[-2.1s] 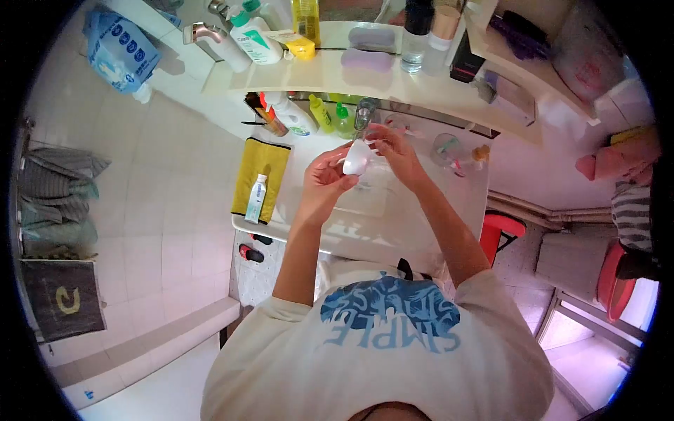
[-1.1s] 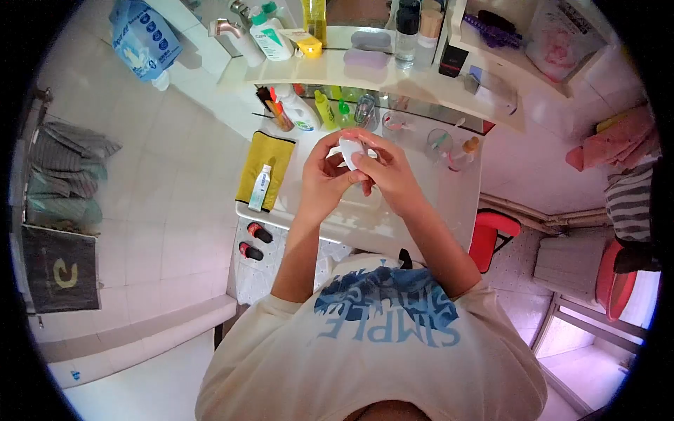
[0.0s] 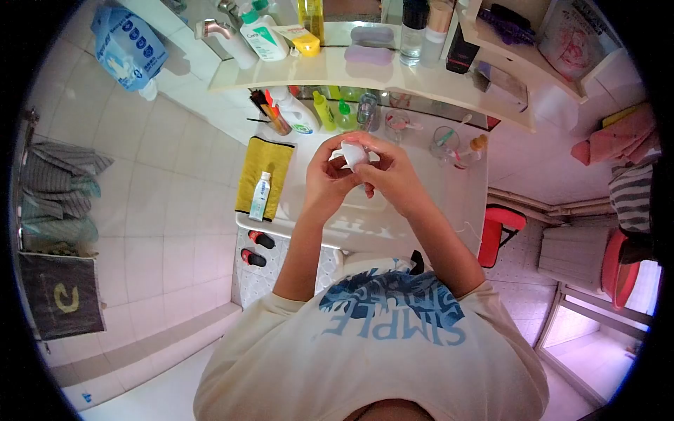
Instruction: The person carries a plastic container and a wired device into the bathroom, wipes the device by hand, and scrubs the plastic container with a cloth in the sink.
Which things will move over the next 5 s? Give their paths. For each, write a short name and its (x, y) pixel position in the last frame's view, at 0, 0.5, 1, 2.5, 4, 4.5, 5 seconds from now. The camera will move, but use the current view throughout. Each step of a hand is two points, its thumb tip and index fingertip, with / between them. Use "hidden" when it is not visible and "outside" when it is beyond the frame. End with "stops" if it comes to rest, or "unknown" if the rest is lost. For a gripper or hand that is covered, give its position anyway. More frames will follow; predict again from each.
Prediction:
white round wired device: (354, 155) (349, 154) (355, 151) (362, 156) (352, 157) (334, 149) (350, 152)
left hand: (365, 172)/(351, 138) (361, 175)/(347, 140) (368, 171)/(352, 137) (347, 143)/(366, 144) (343, 152)/(358, 152) (321, 148)/(336, 139) (355, 167)/(345, 136)
right hand: (359, 168)/(347, 144) (348, 162)/(339, 146) (359, 149)/(348, 138) (374, 109)/(366, 115) (367, 132)/(361, 108) (367, 146)/(361, 125) (365, 155)/(367, 147)

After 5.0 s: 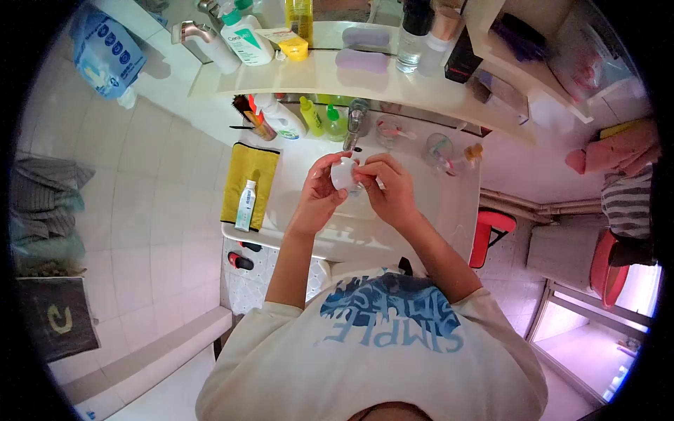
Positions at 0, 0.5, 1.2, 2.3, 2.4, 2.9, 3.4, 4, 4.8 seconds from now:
white round wired device: (343, 174) (358, 179) (363, 187) (364, 197) (341, 186) (251, 172) (219, 177) (255, 173) (247, 181)
left hand: (348, 190)/(337, 156) (361, 188)/(356, 166) (352, 169)/(360, 175) (365, 194)/(365, 194) (322, 164)/(337, 176) (233, 161)/(249, 165) (190, 169)/(205, 174) (237, 159)/(252, 163) (213, 176)/(226, 180)
right hand: (359, 177)/(361, 169) (384, 185)/(379, 175) (376, 204)/(372, 205) (392, 211)/(387, 219) (398, 214)/(394, 218) (462, 218)/(463, 214) (558, 242)/(556, 243) (531, 247)/(530, 257) (561, 231)/(548, 237)

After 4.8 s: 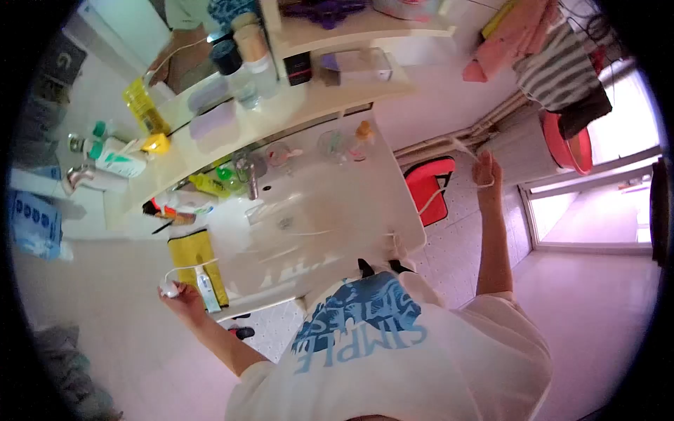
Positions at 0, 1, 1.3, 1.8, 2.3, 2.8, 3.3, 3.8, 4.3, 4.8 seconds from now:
white round wired device: (170, 288) (179, 282) (188, 276) (220, 240) (282, 224) (379, 182) (445, 149) (394, 191) (379, 190) (375, 192)
left hand: (159, 287)/(169, 285) (166, 282)/(178, 278) (172, 273)/(184, 271) (197, 244)/(215, 233) (257, 220)/(278, 218) (270, 233)/(294, 226) (256, 253)/(267, 246) (271, 256)/(278, 251) (285, 270)/(290, 269) (286, 273)/(289, 271)
right hand: (485, 152)/(476, 165) (457, 184)/(461, 192) (457, 192)/(462, 199) (426, 218)/(427, 220) (344, 217)/(337, 193) (371, 198)/(377, 178) (452, 155)/(455, 140) (388, 193)/(394, 185) (388, 191)/(389, 180) (394, 212)/(392, 202)

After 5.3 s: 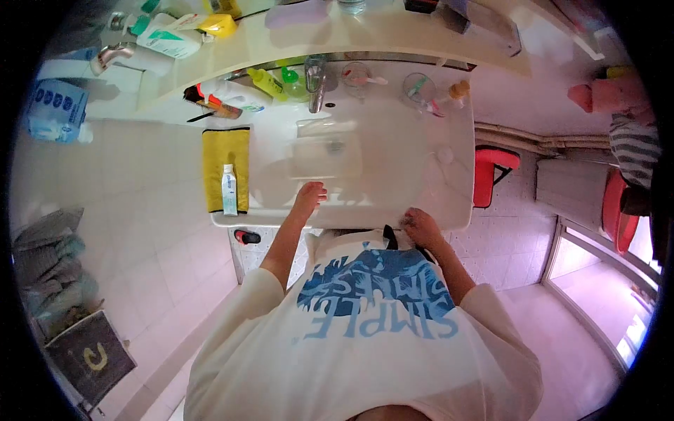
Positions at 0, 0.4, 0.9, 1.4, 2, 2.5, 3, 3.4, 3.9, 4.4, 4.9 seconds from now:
shallow clear plastic lid: (326, 154) (318, 155) (304, 148) (311, 134) (289, 135) (297, 137) (297, 136) (278, 145) (234, 157) (233, 181) (212, 207)
small white cloth: (406, 221) (361, 161) hidden hidden hidden hidden hidden hidden hidden (294, 194) (287, 163)
left hand: (318, 184)/(322, 185) (288, 223)/(292, 221) (255, 215)/(261, 212) (257, 174)/(271, 163) (275, 164)/(288, 154) (279, 143)/(303, 142) (278, 142)/(303, 141) (257, 151)/(279, 147) (227, 169)/(234, 157) (215, 194)/(227, 177) (232, 225)/(237, 202)
right hand: (407, 222)/(409, 216) (351, 164)/(358, 158) (345, 150)/(348, 151) (340, 101)/(338, 97) (321, 95)/(315, 85) (329, 115)/(306, 83) (321, 103)/(305, 75) (322, 115)/(305, 87) (307, 155)/(302, 136) (259, 189)/(264, 190) (273, 184)/(271, 165)

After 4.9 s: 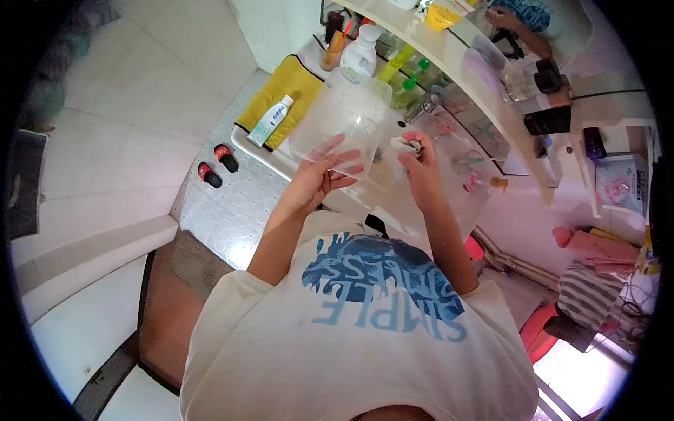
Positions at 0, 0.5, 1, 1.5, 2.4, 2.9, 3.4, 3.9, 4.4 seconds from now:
shallow clear plastic lid: (342, 123) (346, 132) (359, 129) (368, 145) (371, 171) (367, 152) (371, 162) (362, 150) (336, 151)
small white cloth: (404, 145) (387, 169) (415, 155) (417, 149) (374, 139) (334, 173) (378, 101) (335, 156) (349, 166)
left hand: (337, 153)/(345, 138) (356, 172)/(352, 151) (364, 177)/(359, 154) (366, 189)/(367, 164) (368, 210)/(349, 169) (354, 203)/(357, 186) (357, 209)/(343, 161) (341, 206)/(329, 165) (327, 201)/(305, 159)
right hand: (399, 151)/(405, 138) (381, 176)/(393, 161) (403, 163)/(415, 148) (402, 152)/(412, 143) (382, 151)/(367, 135) (355, 183)/(334, 168) (393, 121)/(375, 104) (353, 168)/(333, 159) (360, 175)/(347, 161)

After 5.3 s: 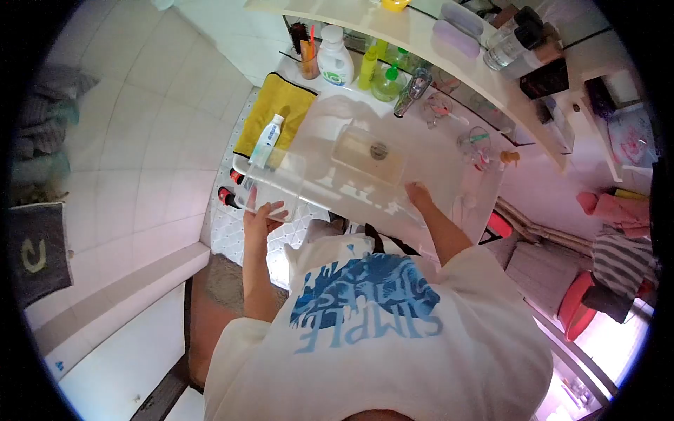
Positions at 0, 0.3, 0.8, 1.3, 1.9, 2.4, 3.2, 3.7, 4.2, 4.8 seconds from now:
shallow clear plastic lid: (272, 184) (267, 186) (283, 173) (292, 162) (263, 122) (282, 130) (319, 130) (335, 137) stops
clear plastic container: (370, 155) (372, 150) (386, 149) (374, 151) (350, 142) (353, 121) (379, 132) (376, 138) (362, 107) (350, 101)
small white cloth: hidden hidden hidden hidden hidden hidden hidden (432, 199) (424, 121) (419, 102)
left hand: (268, 206)/(254, 190) (255, 209)/(253, 193) (269, 191)/(265, 177) (284, 177)/(280, 159) (256, 150)/(259, 142) (262, 160)/(253, 166) (309, 162)/(314, 147) (340, 140)/(351, 142) (344, 139)/(338, 141) (349, 148)/(328, 124)
right hand: (405, 185)/(409, 189) (390, 179)/(393, 185) (420, 176)/(424, 178) (435, 169)/(440, 169) (438, 167)/(443, 167) (439, 164)/(447, 165) (441, 188)/(448, 190) (428, 190)/(430, 192) (418, 108)/(420, 104) (420, 107)/(414, 90)

